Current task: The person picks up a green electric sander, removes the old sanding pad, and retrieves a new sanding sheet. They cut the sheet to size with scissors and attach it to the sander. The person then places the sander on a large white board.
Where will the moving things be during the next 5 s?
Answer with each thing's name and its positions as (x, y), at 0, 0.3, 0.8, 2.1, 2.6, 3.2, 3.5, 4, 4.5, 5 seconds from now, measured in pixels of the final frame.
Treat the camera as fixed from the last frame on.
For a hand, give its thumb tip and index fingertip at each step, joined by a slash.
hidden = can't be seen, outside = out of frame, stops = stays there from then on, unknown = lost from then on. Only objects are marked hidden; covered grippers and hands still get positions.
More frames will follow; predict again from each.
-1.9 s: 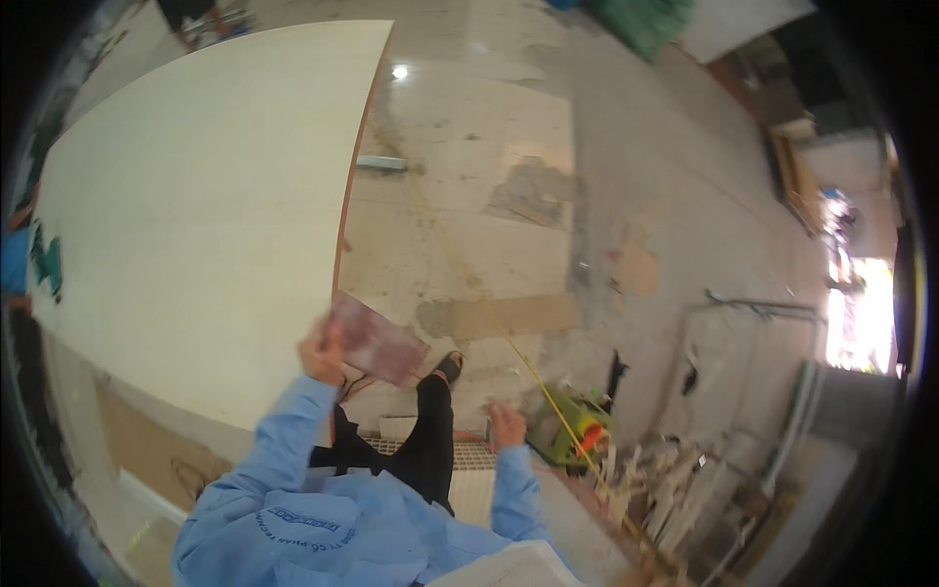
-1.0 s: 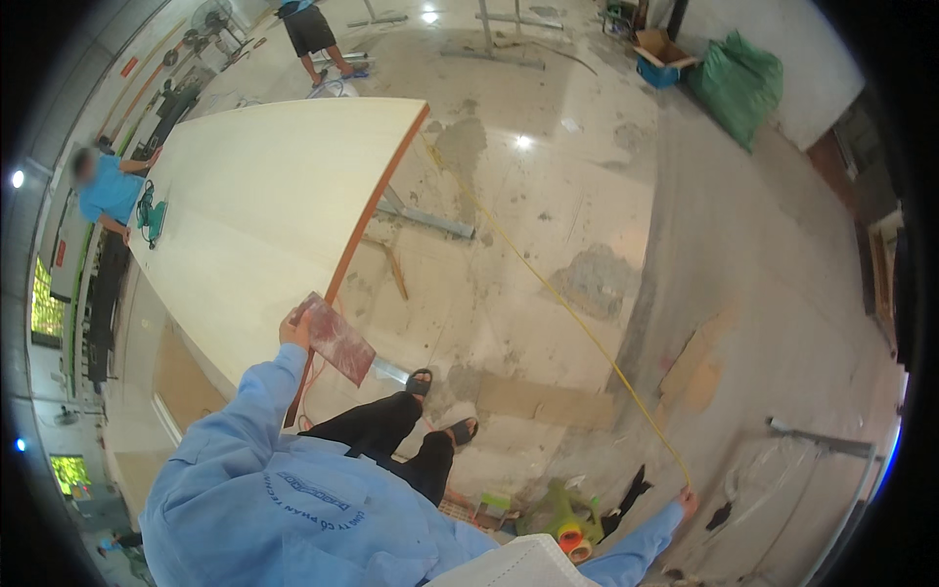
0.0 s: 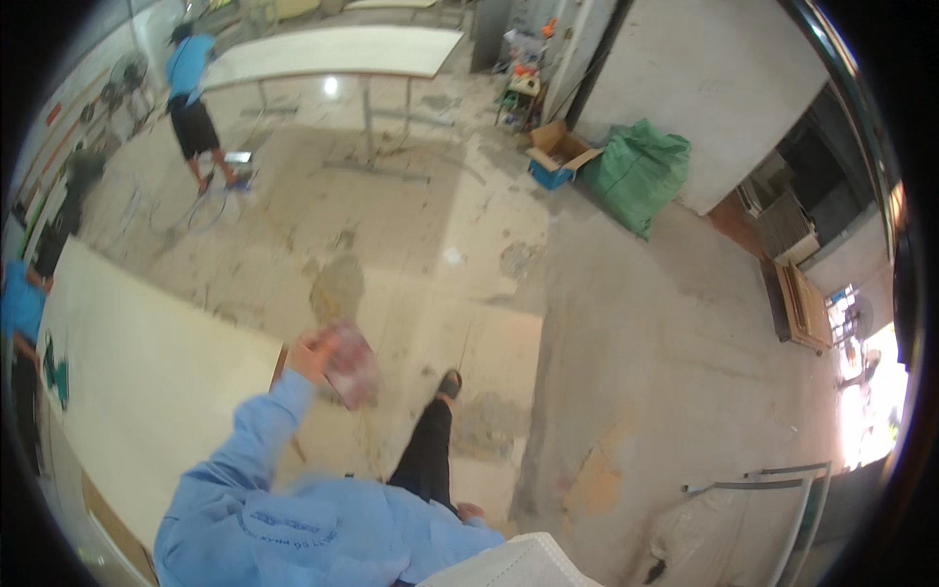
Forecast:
worn dusty sandpaper sheet: (348, 365) (479, 348) (505, 162) (513, 37) (529, 37) (515, 30) (500, 28) (503, 26) (513, 22) (505, 24)
red sandpaper roll: hidden hidden hidden (527, 43) (527, 43) (527, 43) (530, 50) (531, 14) (529, 21) (522, 2)
left hand: (334, 341)/(335, 332) (487, 328)/(486, 324) (500, 166)/(498, 171) (501, 40)/(500, 43) (489, 39)/(487, 40) (501, 63)/(498, 61) (510, 67)/(510, 66) (503, 29)/(503, 34) (523, 31)/(524, 35) (501, 19)/(504, 24)
right hand: (456, 504)/(456, 505) (540, 365)/(540, 355) (517, 138)/(518, 141) (516, 36)/(517, 38) (532, 33)/(534, 35) (516, 29)/(516, 32) (502, 25)/(501, 28) (506, 26)/(507, 28) (517, 23)/(518, 23) (506, 24)/(507, 25)

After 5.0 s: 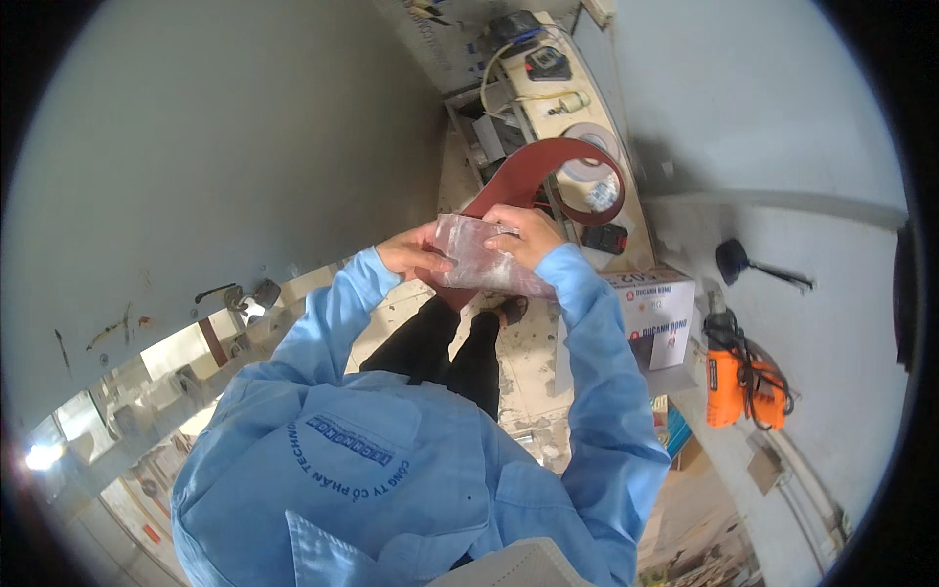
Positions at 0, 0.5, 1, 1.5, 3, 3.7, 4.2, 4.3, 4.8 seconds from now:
worn dusty sandpaper sheet: (484, 255) (467, 223) (445, 233) (438, 228) (409, 231) (408, 236) (440, 231) (431, 229) (393, 190)
red sandpaper roll: (558, 173) (463, 152) (448, 141) (423, 137) (452, 137) (480, 104) (573, 185) (598, 197) (565, 190)
left hand: (451, 259)/(474, 231) (427, 256)/(430, 226) (415, 246)/(416, 217) (408, 232)/(417, 216) (369, 241)/(367, 232) (342, 253)/(345, 249) (441, 213)/(436, 188) (433, 204)/(432, 194) (404, 171)/(410, 164)
right hand: (490, 245)/(489, 225) (474, 202)/(465, 192) (455, 209)/(453, 201) (446, 204)/(441, 197) (443, 216)/(433, 188) (476, 204)/(474, 193) (452, 205)/(453, 205) (446, 208)/(447, 201) (633, 402)/(638, 407)

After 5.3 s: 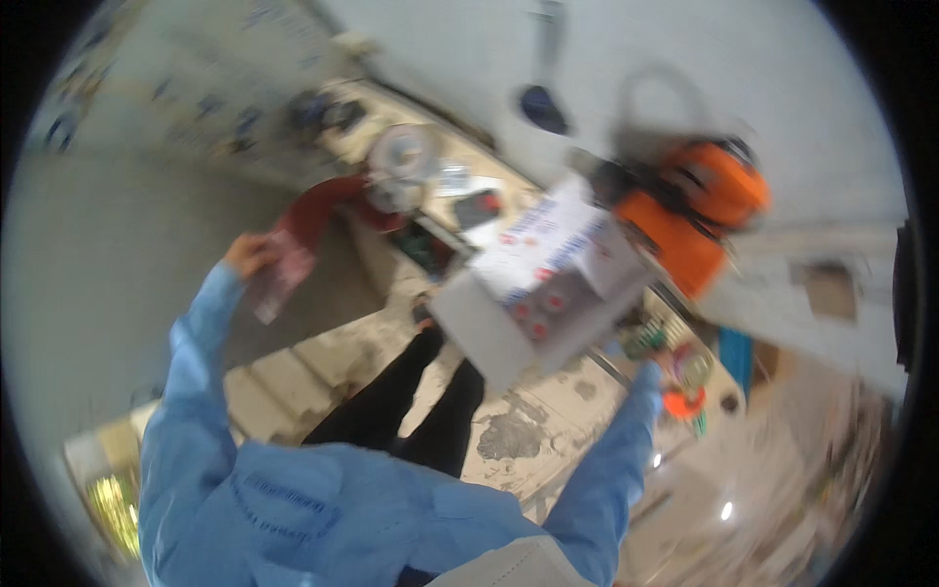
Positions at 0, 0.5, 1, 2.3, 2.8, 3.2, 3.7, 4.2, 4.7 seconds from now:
worn dusty sandpaper sheet: (282, 273) (273, 274) (263, 272) (266, 266) (264, 267) (267, 269) (277, 278) (281, 290) (278, 293)
red sandpaper roll: (359, 201) (363, 201) (357, 206) (361, 184) (360, 183) (367, 181) (372, 184) (364, 192) (375, 201)
green-handled scissors: (644, 338) (444, 372) (331, 288) (318, 271) (339, 276) (344, 271) (360, 265) (349, 263) (347, 262)
left hand: (275, 257)/(282, 249) (277, 252)/(287, 244) (264, 256)/(276, 247) (264, 250)/(275, 241) (261, 250)/(274, 239) (267, 252)/(281, 241) (275, 254)/(287, 245) (280, 268)/(294, 262) (279, 269)/(293, 265)
right hand: (652, 344)/(660, 344) (435, 374)/(428, 357) (327, 299)/(328, 304) (298, 281)/(312, 279) (311, 286)/(335, 292) (312, 284)/(336, 286) (321, 282)/(351, 281) (305, 278)/(327, 269) (292, 282)/(324, 272)

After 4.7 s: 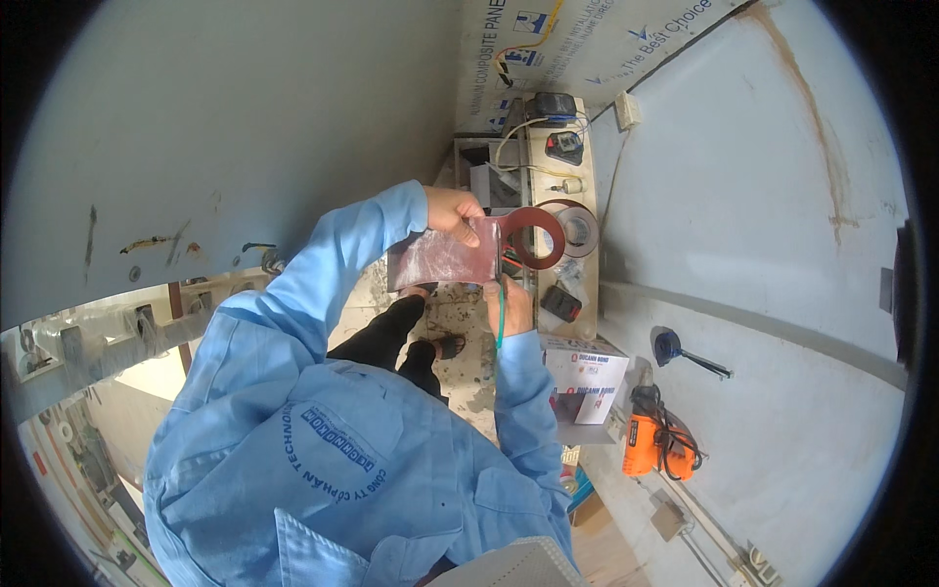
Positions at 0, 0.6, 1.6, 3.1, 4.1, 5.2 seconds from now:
worn dusty sandpaper sheet: (446, 255) (445, 256) (477, 398) (481, 536) outside (643, 567)
new red sandpaper sheet: hidden (395, 271) (472, 403) (493, 552) outside (626, 576)
green-handled scissors: (500, 282) (489, 280) (541, 428) (532, 523) stops
left hand: (474, 250)/(477, 250) (462, 257)/(461, 254) (501, 382)/(500, 374) (485, 544)/(492, 534) outside (643, 566)/(645, 562)
right hand: (482, 279)/(487, 276) (474, 270)/(471, 277) (534, 436)/(537, 447) (472, 553)/(478, 551) outside (632, 578)/(633, 572)

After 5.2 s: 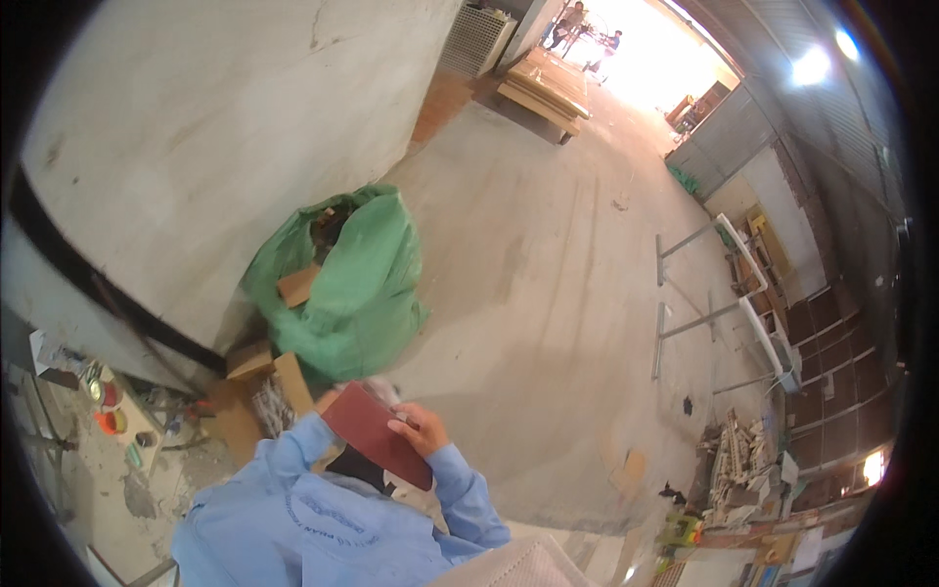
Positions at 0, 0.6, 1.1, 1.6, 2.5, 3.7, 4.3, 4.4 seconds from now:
new red sandpaper sheet: (377, 433) (517, 522) (511, 551) (505, 575) outside outside outside outside
left hand: (352, 389)/(362, 382) (334, 257)/(334, 251) (598, 294)/(606, 286) unknown
right hand: (395, 425)/(398, 415) (529, 509)/(533, 522) (412, 561)/(400, 574) (523, 579)/(510, 583) outside outside outside outside

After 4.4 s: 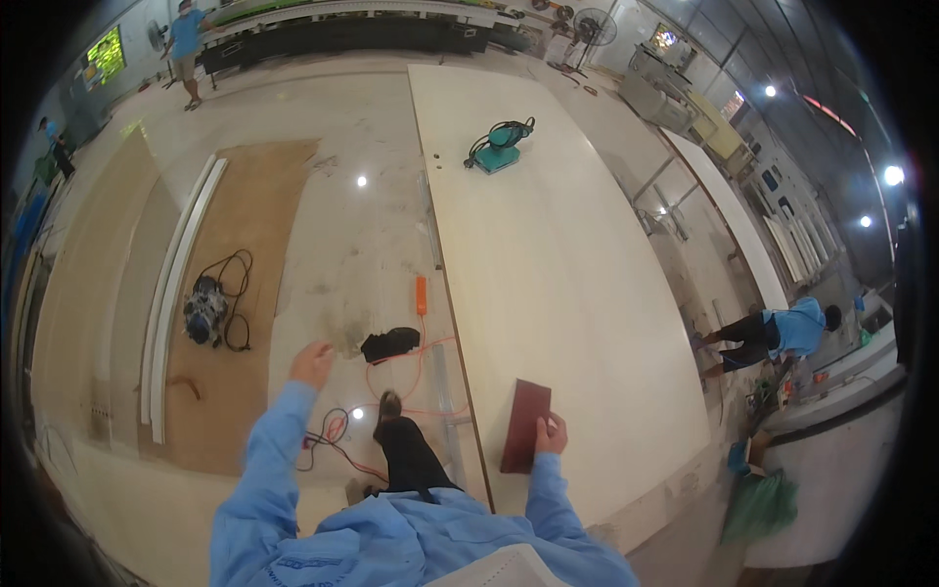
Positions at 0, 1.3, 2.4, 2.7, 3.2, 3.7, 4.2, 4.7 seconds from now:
new red sandpaper sheet: (525, 427) (484, 247) (495, 180) (490, 180) (520, 181) (540, 160) (570, 171) (551, 192)
green electric sander: (500, 147) (485, 162) (469, 198) (476, 198) (488, 153) stops
left hand: (327, 359)/(325, 347) (474, 142)/(478, 151) (455, 186)/(477, 195) (470, 182)/(482, 186) (476, 151)/(496, 144) (477, 149)/(493, 140) stops
right hand: (541, 421)/(550, 413) (494, 247)/(493, 245) (506, 180)/(509, 183) (500, 181)/(500, 183) (528, 178)/(558, 184) (543, 161)/(563, 155) (577, 174)/(578, 172) (548, 191)/(539, 196)

